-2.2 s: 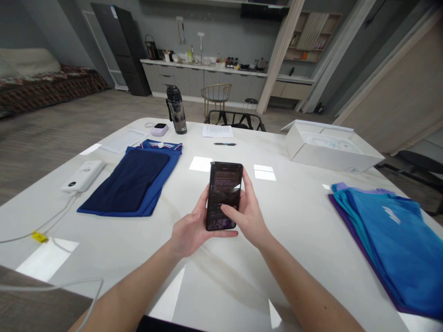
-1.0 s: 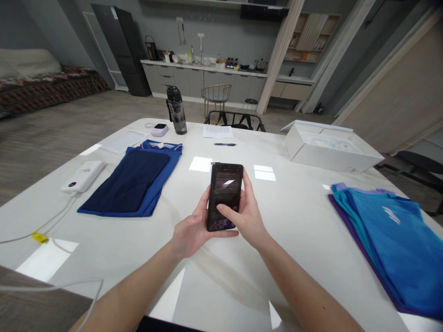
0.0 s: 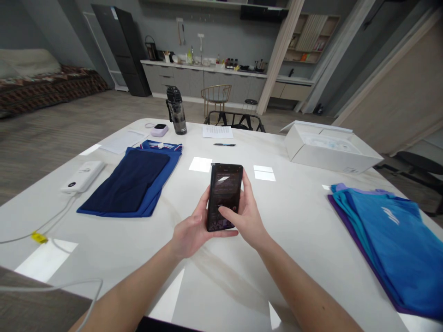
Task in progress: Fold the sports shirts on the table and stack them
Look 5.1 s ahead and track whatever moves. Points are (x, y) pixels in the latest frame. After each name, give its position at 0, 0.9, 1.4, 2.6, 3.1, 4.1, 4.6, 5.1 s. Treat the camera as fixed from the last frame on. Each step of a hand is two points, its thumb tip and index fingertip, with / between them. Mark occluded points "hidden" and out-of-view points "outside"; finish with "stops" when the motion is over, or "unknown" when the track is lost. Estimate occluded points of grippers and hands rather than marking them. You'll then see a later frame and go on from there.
right hand: (219, 206)/(242, 169) (219, 204)/(242, 169) (220, 207)/(242, 169) (219, 206)/(242, 169) (218, 206)/(241, 169) (218, 207)/(242, 169) (222, 205)/(242, 169) (235, 194)/(241, 171)

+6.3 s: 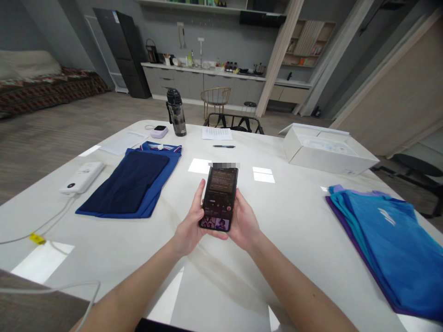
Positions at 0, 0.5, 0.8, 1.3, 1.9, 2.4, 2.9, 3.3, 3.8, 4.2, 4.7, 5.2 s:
black smartphone: (219, 198) (225, 193) (224, 194) (212, 208) (209, 206) (213, 201) (213, 202) (215, 202) (211, 200) stops
left hand: (206, 208)/(204, 183) (196, 192)/(197, 180) (198, 191)/(199, 182) (202, 200)/(192, 175) (190, 184)/(201, 181) (189, 193)/(201, 176) (189, 197)/(200, 176) (190, 198)/(202, 177) (187, 195)/(201, 176) (188, 196)/(202, 178) stops
right hand: (235, 187)/(216, 187) (239, 184)/(218, 185) (239, 184)/(215, 188) (222, 193)/(201, 201) (211, 239)/(201, 206) (212, 223)/(205, 203) (217, 219)/(203, 204) (220, 201)/(202, 204) (222, 215)/(209, 197) (217, 224)/(207, 199) (219, 221)/(207, 197) (220, 218)/(208, 195)

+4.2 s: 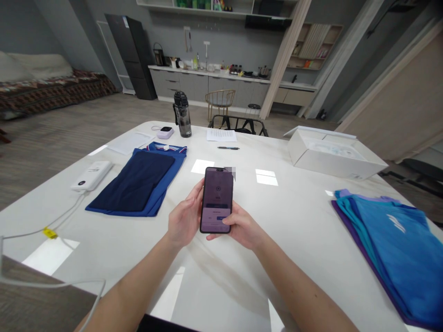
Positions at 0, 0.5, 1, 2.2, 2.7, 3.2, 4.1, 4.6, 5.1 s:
black smartphone: (217, 200) (217, 200) (217, 200) (211, 209) (214, 207) (214, 199) (206, 193) (201, 177) (200, 146)
left hand: (195, 196)/(208, 178) (195, 196)/(209, 179) (198, 195)/(208, 179) (189, 189)/(198, 180) (193, 190)/(202, 176) (194, 187)/(200, 175) (187, 183)/(197, 175) (190, 169)/(192, 164) (166, 178)/(162, 168)
right hand: (223, 224)/(213, 200) (225, 222)/(213, 198) (226, 219)/(213, 196) (218, 219)/(207, 203) (225, 199)/(206, 202) (227, 197)/(216, 192) (198, 217)/(220, 185) (193, 194)/(218, 172) (192, 154)/(208, 141)

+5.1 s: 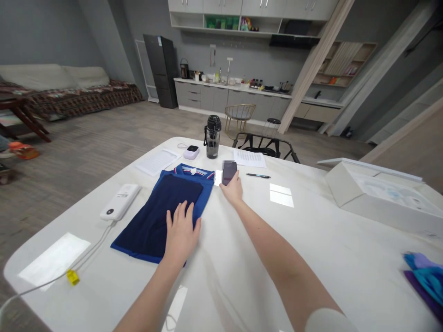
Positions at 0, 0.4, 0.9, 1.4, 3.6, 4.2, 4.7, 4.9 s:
black smartphone: (229, 172) (225, 163) stops
dark navy sports shirt: (165, 214) (165, 214) (165, 214) (157, 212) (305, 331) (299, 323) (281, 305) (281, 306)
left hand: (198, 218)/(194, 203) (195, 220)/(191, 206) (192, 217)/(188, 204) (174, 200)/(175, 200) unknown
right hand: (222, 183)/(239, 170) (218, 171)/(233, 161) (216, 170)/(230, 160) (188, 197)/(188, 193) (330, 330)/outside (315, 235)/(312, 226) (288, 230)/(292, 225) (291, 224)/(292, 227)

